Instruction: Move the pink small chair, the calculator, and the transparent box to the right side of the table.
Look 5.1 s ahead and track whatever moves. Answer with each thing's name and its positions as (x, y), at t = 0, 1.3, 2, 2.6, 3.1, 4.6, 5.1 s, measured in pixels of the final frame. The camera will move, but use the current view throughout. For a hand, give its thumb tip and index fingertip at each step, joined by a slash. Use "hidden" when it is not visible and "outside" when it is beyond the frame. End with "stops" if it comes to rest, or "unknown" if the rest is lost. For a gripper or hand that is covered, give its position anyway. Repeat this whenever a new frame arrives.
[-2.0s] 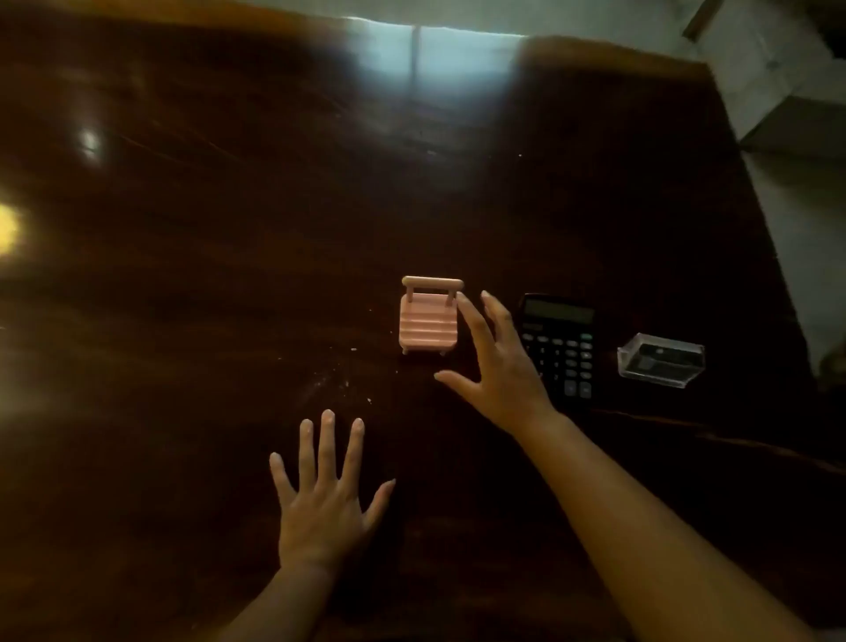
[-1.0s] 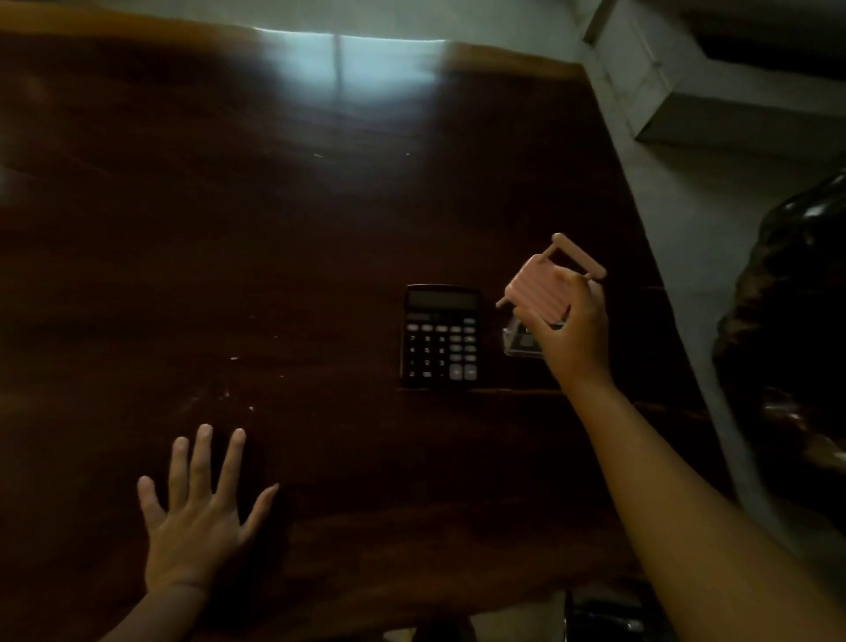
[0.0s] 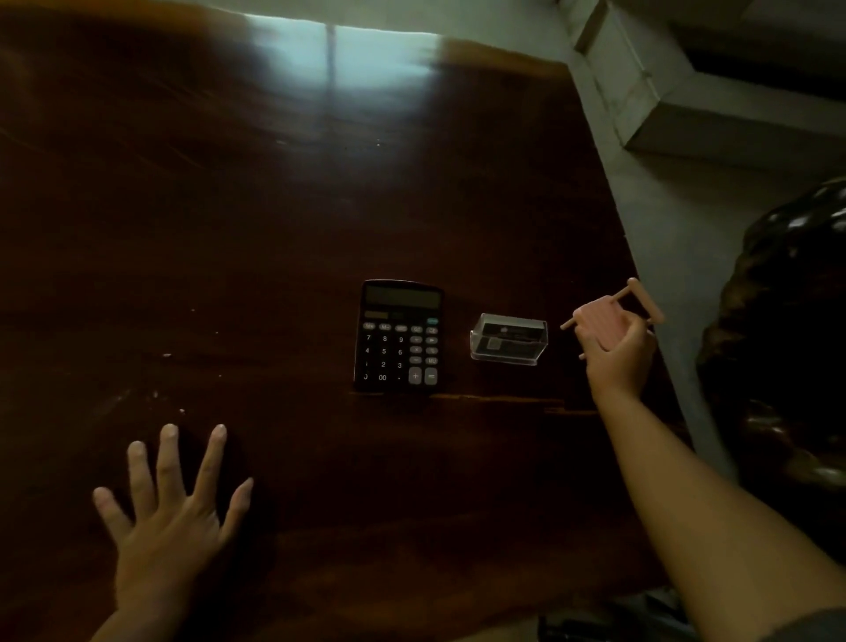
black calculator: (399, 336) (399, 336) (425, 353) (606, 422) (615, 419) (630, 421) (630, 421)
transparent box: (509, 340) (509, 340) (509, 340) (509, 340) (509, 340) (506, 339) (528, 361)
right hand: (580, 326)/(620, 309) (418, 304)/(429, 281) (467, 316)/(462, 319) (657, 418)/(655, 413) (664, 416)/(666, 415) (503, 357)/(507, 318) (521, 376)/(532, 351)

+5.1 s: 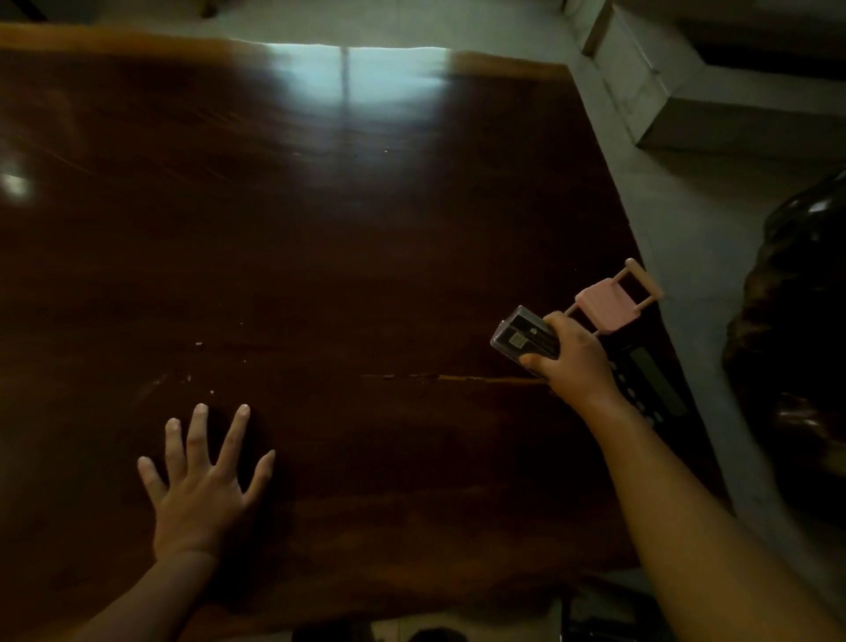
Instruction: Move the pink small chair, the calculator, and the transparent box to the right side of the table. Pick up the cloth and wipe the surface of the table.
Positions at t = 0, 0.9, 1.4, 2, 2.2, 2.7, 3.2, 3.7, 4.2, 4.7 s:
transparent box: (527, 340) (676, 479) (667, 485) (682, 501) stops
left hand: (270, 456)/(239, 408) (268, 457)/(242, 410) (268, 457)/(241, 409) (267, 458)/(237, 407) (247, 439)/(235, 406) outside unknown
right hand: (523, 357)/(532, 332) (658, 495)/(684, 482) (651, 504)/(680, 485) (554, 449)/(583, 415) (512, 453)/(526, 420) unknown

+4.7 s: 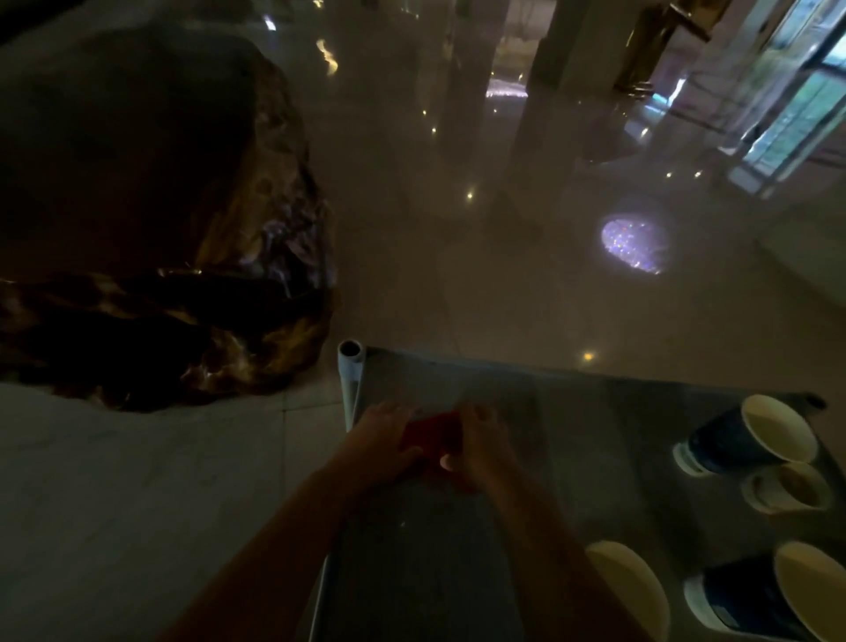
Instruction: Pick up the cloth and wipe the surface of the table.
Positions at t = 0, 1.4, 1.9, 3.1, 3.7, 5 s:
red cloth: (434, 441) outside hidden hidden hidden hidden
left hand: (423, 445)/(416, 400) outside unknown
right hand: (443, 455)/(461, 403) outside unknown

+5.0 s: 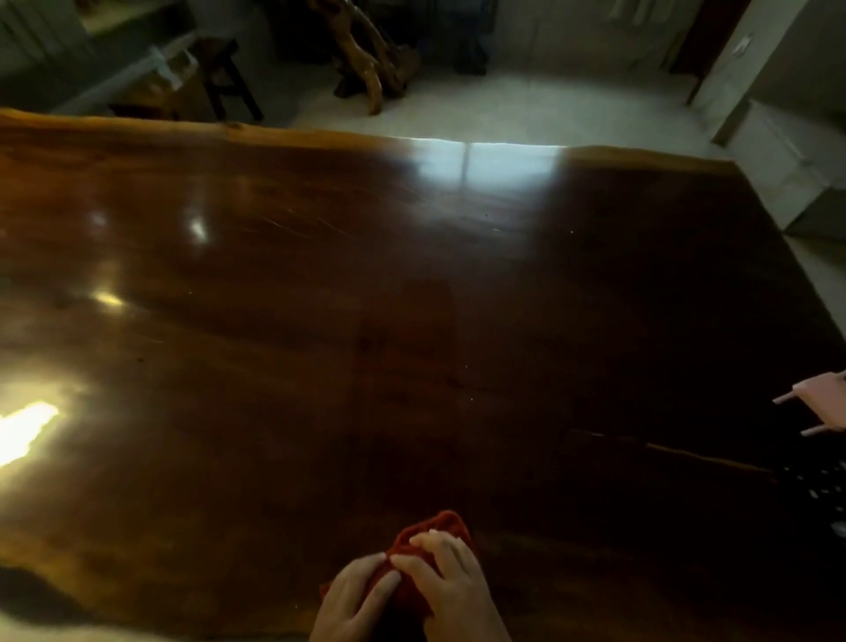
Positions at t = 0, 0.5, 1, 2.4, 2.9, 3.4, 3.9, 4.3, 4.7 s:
red cloth: (412, 556) (406, 369) (454, 283) (543, 345) (559, 294) (629, 441) (669, 454) (683, 350) (683, 338)
right hand: (404, 634)/(379, 578) (420, 377)/(397, 351) (467, 295)/(447, 273) (558, 363)/(533, 339) (570, 308)/(553, 285) (634, 465)/(620, 423) (684, 477)/(668, 428) (691, 369)/(678, 334) (693, 357)/(682, 325)

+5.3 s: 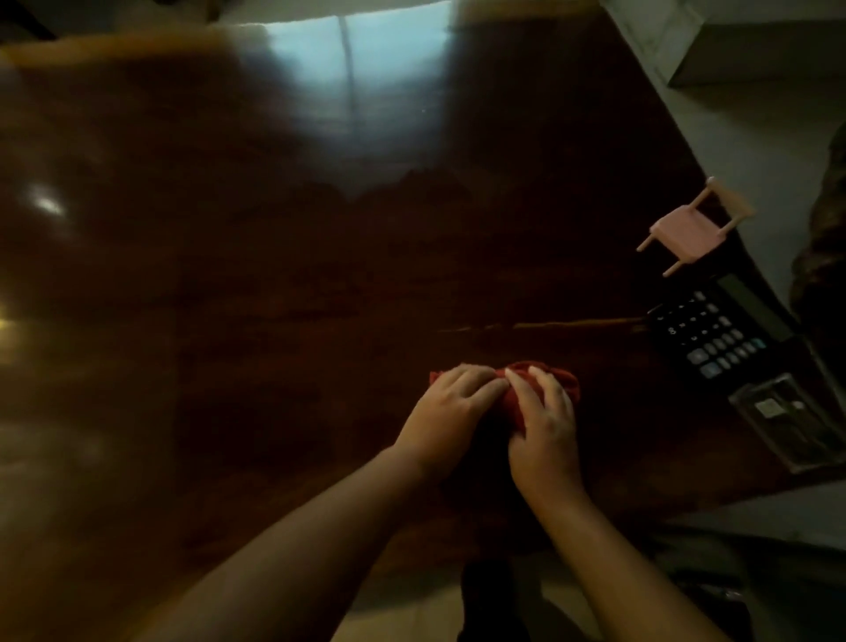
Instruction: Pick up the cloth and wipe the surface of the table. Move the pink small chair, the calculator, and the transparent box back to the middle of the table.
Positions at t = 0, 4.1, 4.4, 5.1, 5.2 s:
red cloth: (513, 394) hidden hidden (172, 557) (172, 557)

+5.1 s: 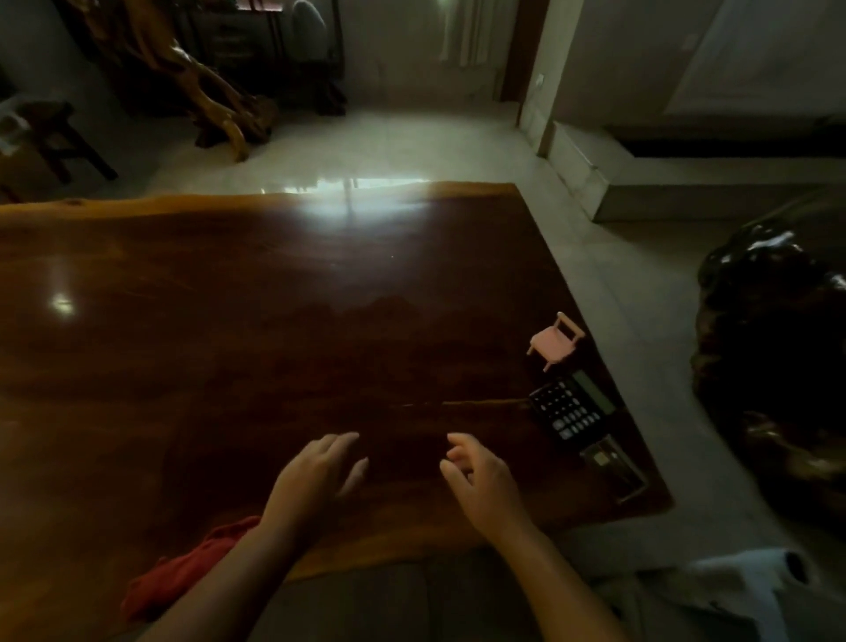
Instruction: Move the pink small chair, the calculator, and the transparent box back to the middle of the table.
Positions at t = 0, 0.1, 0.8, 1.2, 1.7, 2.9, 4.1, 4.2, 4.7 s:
small pink chair: (555, 343) (555, 343) (555, 343) (555, 343) (558, 335) (443, 358) (358, 374) stops
left hand: (365, 459)/(360, 426) (377, 454)/(372, 421) (365, 414)/(362, 391) (377, 413)/(359, 382) (396, 412)/(369, 373) (337, 425)/(322, 398) (295, 442)/(277, 411) (303, 442)/(282, 409) (329, 435)/(304, 408)
right hand: (442, 461)/(447, 431) (454, 456)/(459, 426) (476, 418)/(488, 401) (531, 366)/(546, 351) (537, 349)/(564, 324) (426, 378)/(445, 341) (409, 414)/(417, 375) (446, 413)/(457, 377) (593, 394)/(615, 379)

